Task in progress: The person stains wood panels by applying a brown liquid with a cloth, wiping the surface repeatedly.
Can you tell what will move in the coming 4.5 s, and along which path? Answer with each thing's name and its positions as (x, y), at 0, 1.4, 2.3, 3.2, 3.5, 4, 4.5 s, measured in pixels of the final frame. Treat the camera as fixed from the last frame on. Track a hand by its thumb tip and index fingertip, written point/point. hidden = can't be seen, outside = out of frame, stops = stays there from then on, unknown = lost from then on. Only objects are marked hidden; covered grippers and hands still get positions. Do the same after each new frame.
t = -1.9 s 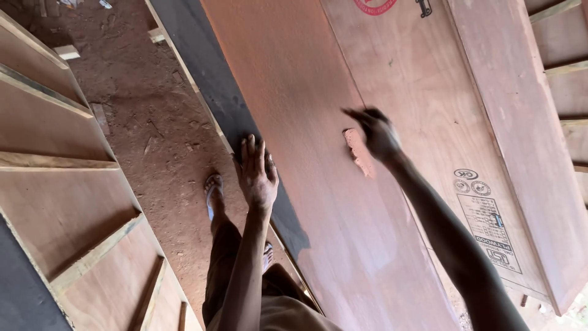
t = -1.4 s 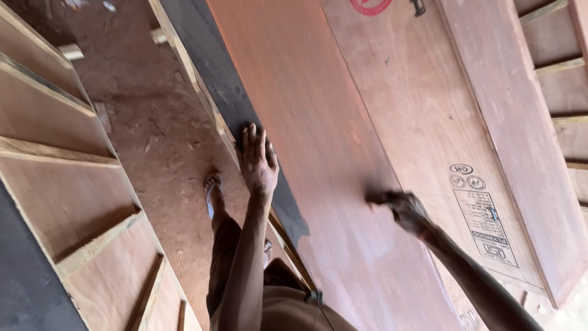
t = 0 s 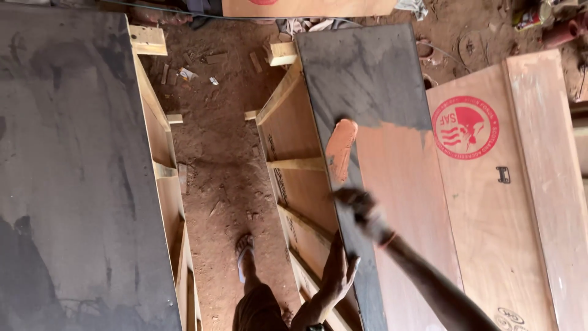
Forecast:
putty-covered scraper blade: (345, 196) (339, 124) (357, 246) (354, 207) (358, 242) (394, 312) (370, 309)
left hand: (355, 258)/(345, 231) (342, 253)/(339, 237) (340, 256)/(337, 239) (339, 257)/(334, 236) (338, 253)/(335, 237) (335, 251)/(335, 237) (336, 275)/(336, 260)
right hand: (348, 198)/(341, 193) (337, 145)/(331, 134) (354, 234)/(342, 231) (360, 214)/(350, 210) (359, 245)/(350, 241) (400, 317)/(389, 310) (376, 319)/(365, 312)

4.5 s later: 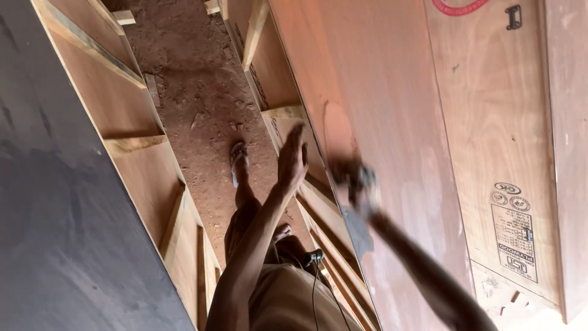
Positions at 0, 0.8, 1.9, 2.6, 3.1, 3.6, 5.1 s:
putty-covered scraper blade: (342, 169) (341, 75) (354, 167) (324, 110) (372, 294) (350, 235) outside
left hand: (306, 144)/(304, 124) (338, 211)/(335, 196) (340, 213)/(337, 198) (339, 213)/(335, 195) (340, 208)/(337, 192) (334, 214)/(329, 189) outside
right hand: (350, 179)/(336, 172) (352, 85)/(333, 72) (358, 180)/(349, 170) (333, 116)/(319, 112) (387, 298)/(366, 294) (359, 242)/(353, 234) outside

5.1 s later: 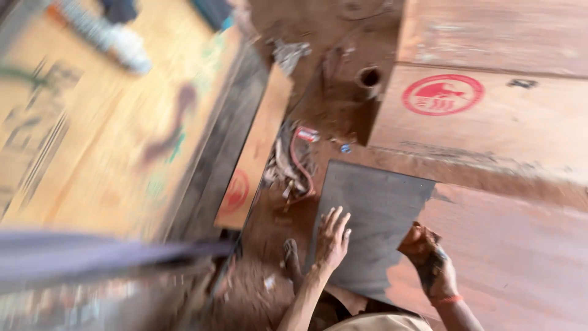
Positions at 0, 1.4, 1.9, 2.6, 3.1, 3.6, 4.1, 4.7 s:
putty-covered scraper blade: (416, 240) (343, 274) (423, 306) (380, 312) (406, 290) (342, 277) (319, 282) (385, 289)
left hand: (350, 231)/(348, 215) (371, 222)/(396, 209) (376, 226)/(405, 218) (378, 226)/(406, 218) (377, 223)/(404, 216) (378, 223)/(405, 215) (377, 223)/(405, 215) (382, 224)/(408, 216)
right hand: (430, 240)/(419, 230) (343, 288)/(352, 283) (406, 308)/(423, 307) (366, 313)/(389, 312) (389, 299)/(404, 293) (332, 277)/(346, 273) (307, 283)/(327, 280) (365, 293)/(381, 288)

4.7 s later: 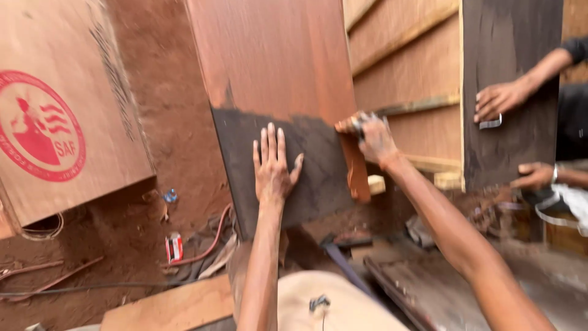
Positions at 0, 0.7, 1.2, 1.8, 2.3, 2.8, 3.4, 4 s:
putty-covered scraper blade: (348, 126) (361, 219) (363, 202) (355, 215) (308, 231) (362, 212) (269, 235) (277, 244)
left hand: (300, 157)/(278, 132) (301, 164)/(278, 138) (305, 162)/(283, 136) (287, 179)/(288, 145) (289, 175)/(290, 142) stops
right hand: (362, 143)/(350, 130) (366, 225)/(366, 218) (361, 210)/(366, 200) (352, 223)/(357, 220) (297, 245)/(306, 233) (357, 220)/(362, 207) (279, 246)/(274, 229) (276, 257)/(282, 240)

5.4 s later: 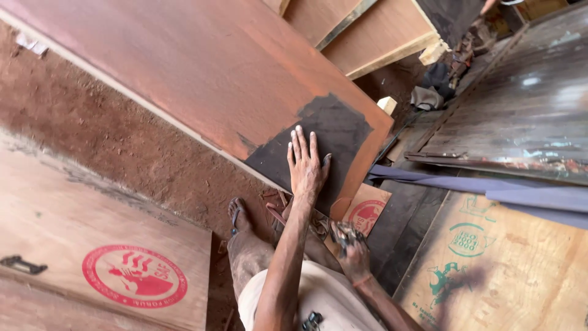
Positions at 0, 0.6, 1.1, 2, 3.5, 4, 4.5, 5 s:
putty-covered scraper blade: (338, 231) (342, 220) (356, 185) (274, 191) (295, 180) (274, 158) (365, 200) (288, 133)
left hand: (329, 156)/(310, 132) (327, 153)/(309, 130) (313, 158)/(312, 145) (306, 201)/(294, 183) (326, 212)/(313, 189) (323, 218)/(315, 191) (320, 214)/(311, 190) (303, 194)/(291, 184)
right hand: (344, 233)/(337, 220) (348, 224)/(341, 216) (371, 188)/(365, 180) (285, 192)/(267, 193) (309, 181)/(293, 185) (293, 154)/(275, 159) (365, 205)/(354, 203) (294, 134)/(279, 133)

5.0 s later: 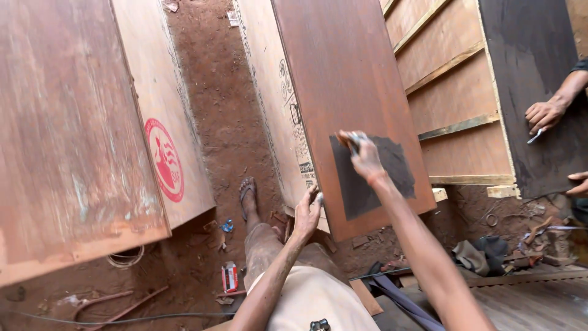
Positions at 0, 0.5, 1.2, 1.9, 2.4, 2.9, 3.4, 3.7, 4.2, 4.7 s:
putty-covered scraper blade: (346, 139) (358, 238) (335, 138) (359, 118) (382, 208) (340, 99) (389, 214) (386, 123) (402, 184) (374, 181)
right hand: (350, 143)/(341, 134) (366, 245)/(351, 229) (348, 153)/(339, 144) (368, 133)/(358, 122) (393, 219)/(376, 205) (349, 105)/(337, 99) (401, 221)/(383, 214) (394, 137)/(381, 125) (406, 196)/(396, 185) (389, 187)/(380, 172)

